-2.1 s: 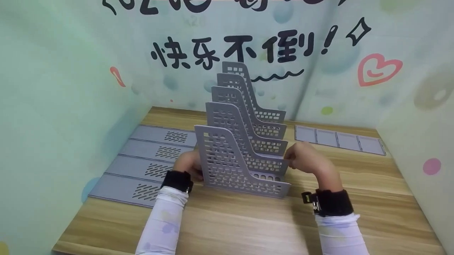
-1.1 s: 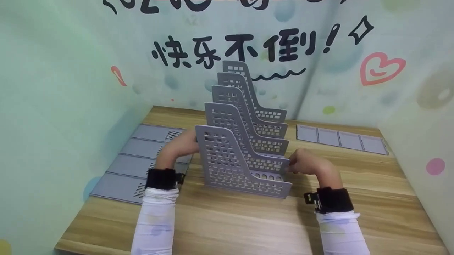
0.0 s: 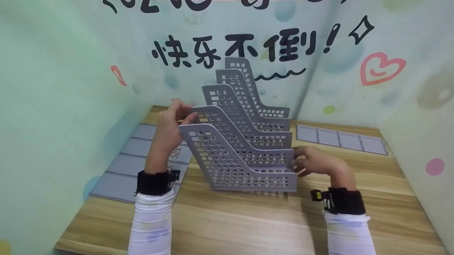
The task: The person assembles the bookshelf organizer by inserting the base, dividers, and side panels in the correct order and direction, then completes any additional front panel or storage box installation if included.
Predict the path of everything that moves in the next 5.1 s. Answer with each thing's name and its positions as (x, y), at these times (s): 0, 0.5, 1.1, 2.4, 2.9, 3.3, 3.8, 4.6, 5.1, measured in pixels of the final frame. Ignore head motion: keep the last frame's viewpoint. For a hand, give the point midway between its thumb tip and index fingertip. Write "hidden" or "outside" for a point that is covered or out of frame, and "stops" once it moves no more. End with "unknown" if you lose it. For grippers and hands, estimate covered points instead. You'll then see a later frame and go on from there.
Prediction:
gray lattice divider rack: (243, 142) (268, 150) (286, 163) stops
large gray vented back panel: (140, 161) (140, 161) (140, 161) (181, 175) (185, 178) stops
left hand: (195, 108) (198, 147) (203, 173) (203, 164) (210, 165) (210, 165) (212, 164) (211, 165) (212, 160)
right hand: (289, 159) (329, 154) (323, 143) (320, 100) (311, 100) (317, 100) (315, 100) (313, 100) (310, 100)

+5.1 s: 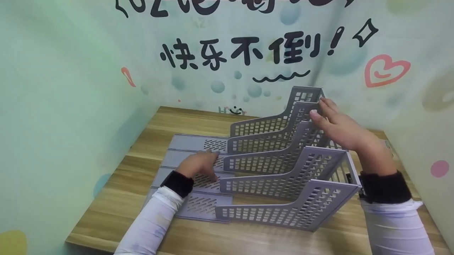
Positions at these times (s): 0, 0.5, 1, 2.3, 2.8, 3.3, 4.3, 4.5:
left hand: (217, 159) (231, 142) (231, 143) (234, 126) (234, 126) (233, 126) (236, 157) (237, 158)

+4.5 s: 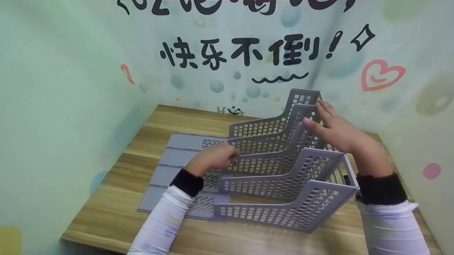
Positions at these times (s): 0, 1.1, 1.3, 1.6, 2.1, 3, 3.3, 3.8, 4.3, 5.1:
left hand: (235, 157) (235, 158) (238, 152) (233, 180) (229, 180) (236, 172) (236, 204) (229, 209) stops

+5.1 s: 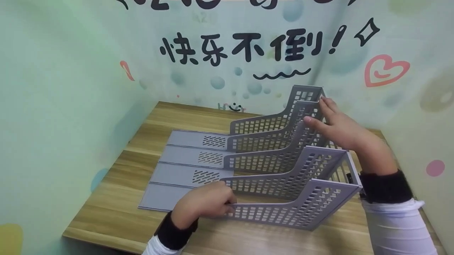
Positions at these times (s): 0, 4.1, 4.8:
gray lattice divider rack: (292, 161) (267, 160) (277, 165)
large gray vented back panel: (188, 171) (201, 151) (239, 154)
left hand: (230, 208) (211, 113) (254, 83)

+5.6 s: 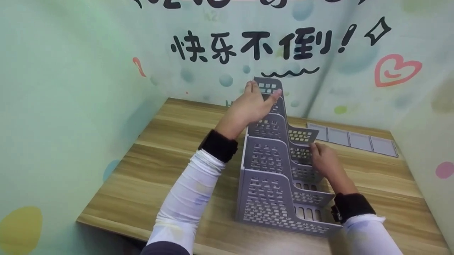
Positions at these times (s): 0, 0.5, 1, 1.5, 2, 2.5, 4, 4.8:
narrow gray front panel: (350, 140) (350, 140) (350, 139) (359, 145) (355, 176) hidden (341, 171) (341, 170)
left hand: (265, 79) (266, 84) (290, 107) (292, 126) (294, 133) (291, 135) stops
right hand: (309, 141) (307, 141) (344, 136) (350, 146) (354, 172) unknown

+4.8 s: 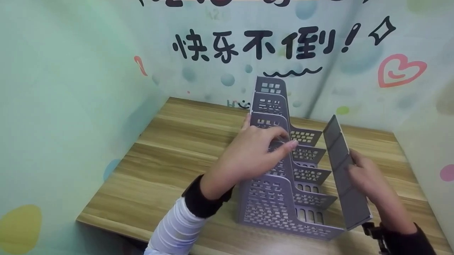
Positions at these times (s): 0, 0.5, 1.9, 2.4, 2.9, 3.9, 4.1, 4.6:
gray lattice divider rack: (284, 164) (284, 164) (284, 164) (284, 163) (284, 163) (286, 158) (289, 156) (291, 145)
large gray vented back panel: hidden hidden hidden hidden hidden (281, 120) (289, 123) (293, 114)
narrow gray front panel: (345, 170) (341, 171) (338, 176) (336, 177) (331, 181) (284, 220) (283, 221) (282, 203)
left hand: (292, 136) (293, 137) (290, 137) (289, 138) (290, 138) (245, 138) (261, 177) (263, 174)
right hand: (346, 152) (343, 150) (334, 141) (321, 131) (316, 139) (316, 191) (312, 204) (307, 187)

